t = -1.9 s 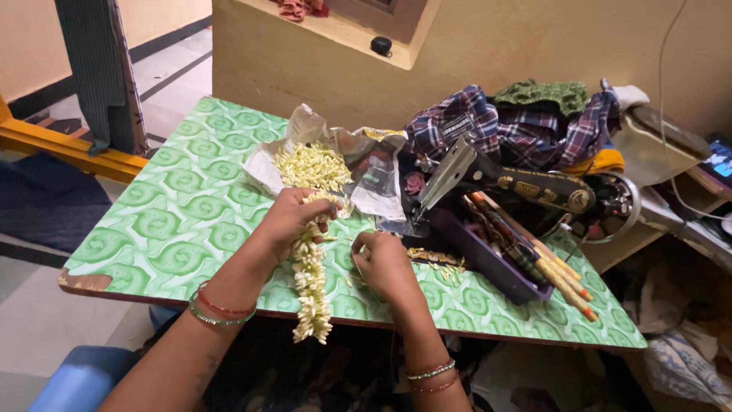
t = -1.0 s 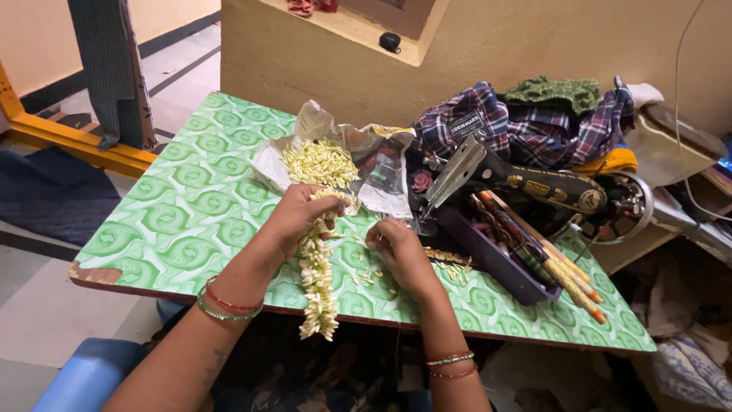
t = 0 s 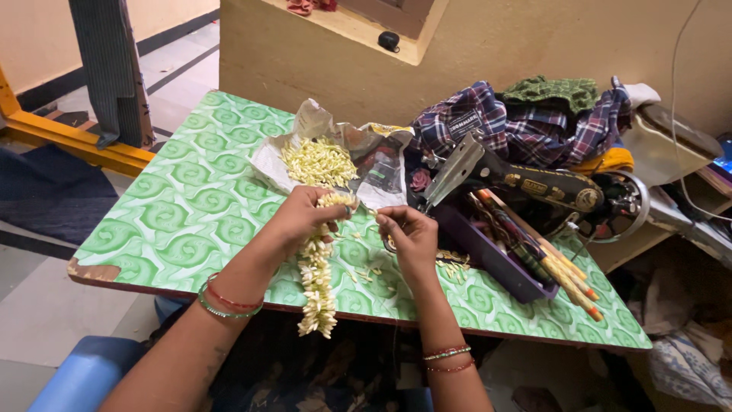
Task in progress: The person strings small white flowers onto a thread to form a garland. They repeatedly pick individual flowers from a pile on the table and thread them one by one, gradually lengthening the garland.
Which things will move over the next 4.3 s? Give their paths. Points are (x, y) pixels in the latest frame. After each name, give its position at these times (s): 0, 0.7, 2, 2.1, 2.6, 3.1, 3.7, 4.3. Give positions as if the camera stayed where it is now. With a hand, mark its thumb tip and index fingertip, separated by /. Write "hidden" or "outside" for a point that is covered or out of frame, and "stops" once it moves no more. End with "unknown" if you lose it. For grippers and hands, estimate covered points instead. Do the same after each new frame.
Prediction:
small white flower bud: (373, 213) (353, 205) hidden hidden hidden hidden hidden hidden
small white flower bud: hidden hidden (347, 204) (346, 209) (365, 200) (356, 203) stops
right hand: (380, 216)/(379, 213) (360, 223)/(356, 208) (353, 231)/(346, 221) (358, 231)/(347, 222) (372, 202)/(376, 193) (361, 210)/(367, 207) (357, 214)/(362, 210) (356, 216)/(359, 207)

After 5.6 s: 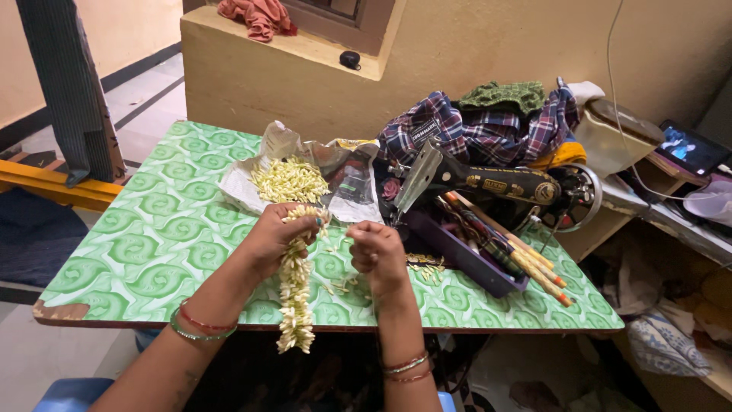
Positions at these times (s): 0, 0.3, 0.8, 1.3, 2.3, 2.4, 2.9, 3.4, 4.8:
left hand: (316, 221)/(323, 223) (318, 221)/(321, 225) (305, 202)/(312, 204) (323, 228)/(335, 228) (321, 222)/(328, 224) (322, 224)/(326, 227) (319, 227)/(328, 224) (312, 221)/(319, 223) (282, 210)/(288, 214)
right hand: (357, 233)/(353, 236) (380, 219)/(373, 218) (326, 246)/(324, 254) (361, 213)/(357, 217) (332, 224)/(336, 204) (334, 222)/(336, 206) (330, 230)/(325, 215) (334, 222)/(333, 206) (310, 235)/(308, 230)

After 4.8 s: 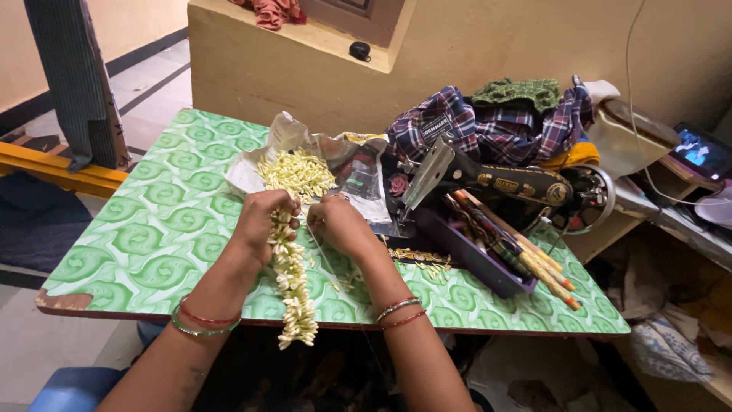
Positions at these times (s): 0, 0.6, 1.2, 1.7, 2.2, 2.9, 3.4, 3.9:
small white flower bud: hidden hidden (336, 243) (336, 243) (332, 218) (318, 214) (320, 213) (327, 211)
left hand: (288, 202)/(293, 206) (286, 200)/(292, 206) (314, 210)/(311, 209) stops
right hand: (315, 228)/(313, 222) (315, 228)/(315, 223) (337, 242)/(342, 238) (344, 244)/(348, 240) (339, 231)/(338, 226) (322, 231)/(320, 232) (328, 232)/(324, 230) (330, 219)/(331, 217)

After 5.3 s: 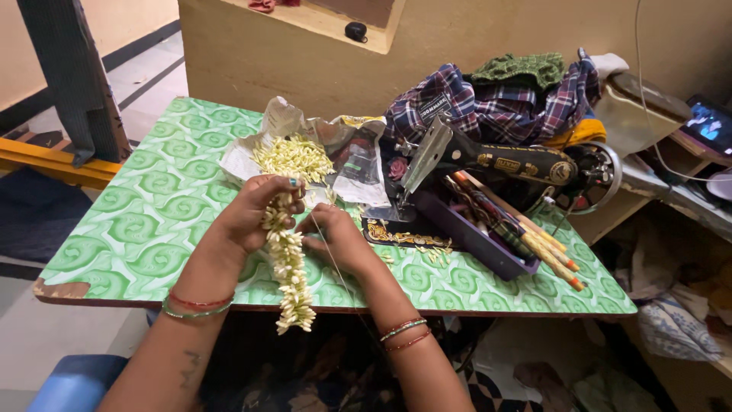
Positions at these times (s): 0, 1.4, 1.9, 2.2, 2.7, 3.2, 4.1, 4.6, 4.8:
left hand: (290, 182)/(299, 188) (311, 193)/(312, 199) (316, 196)/(320, 199) (320, 203)/(322, 198) (317, 193)/(319, 196) (318, 197)/(316, 197) (323, 204)/(324, 198) (320, 201)/(330, 205) (325, 207)/(329, 212)
right hand: (304, 238)/(305, 230) (338, 202)/(339, 194) (330, 205)/(329, 200) (332, 205)/(331, 201) (336, 212)/(332, 195) (356, 201)/(351, 206) (392, 201)/(379, 197) (335, 206)/(339, 188) (335, 209)/(337, 193)

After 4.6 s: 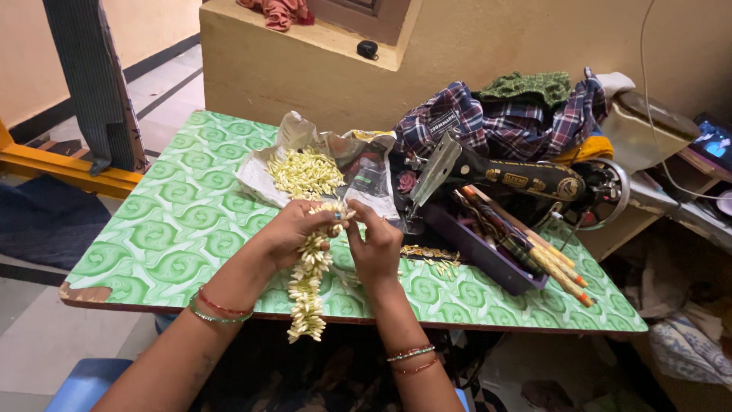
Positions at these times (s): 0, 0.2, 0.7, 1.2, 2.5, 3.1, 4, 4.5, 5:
white flower garland on thread: (307, 272) (308, 273) (307, 275) (306, 274) (272, 239) (272, 238) (291, 255) (288, 251) (285, 249)
left hand: (333, 213)/(342, 217) (338, 219)/(341, 223) (333, 219)/(339, 218) (325, 216)/(334, 222) (300, 233)/(303, 229) (289, 220)/(291, 212) (312, 238)/(316, 232) (307, 235)/(310, 235) (305, 230)/(308, 229)
right hand: (348, 218)/(352, 201) (348, 221)/(351, 206) (347, 222)/(342, 211) (345, 224)/(342, 206) (389, 259)/(383, 251) (324, 210)/(327, 210) (327, 237)/(324, 231) (361, 238)/(355, 225) (381, 228)/(369, 223)

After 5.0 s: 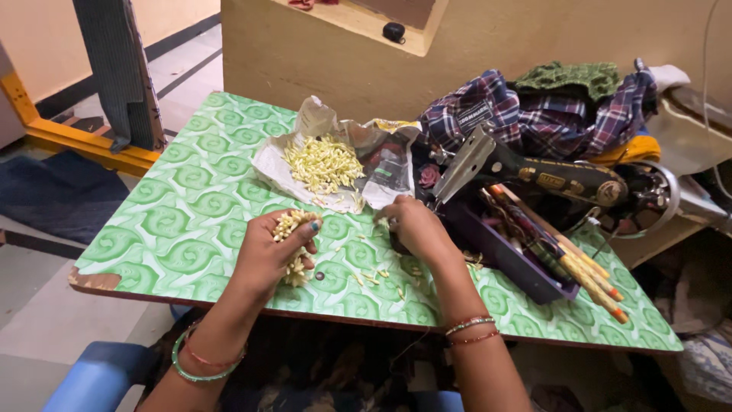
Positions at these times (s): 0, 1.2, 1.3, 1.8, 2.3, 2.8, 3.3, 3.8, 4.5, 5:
small white flower bud: hidden hidden hidden hidden (430, 258) (416, 268) (405, 259) (394, 249) (319, 235) (316, 232)
right hand: (397, 224)/(383, 219) (372, 273)/(367, 266) (373, 274)/(367, 268) (462, 244)/(462, 238) (438, 261)/(439, 254) (419, 266)/(415, 260) (412, 262)/(416, 258) (399, 239)/(398, 232) (324, 239)/(326, 232) (321, 237)/(323, 230)

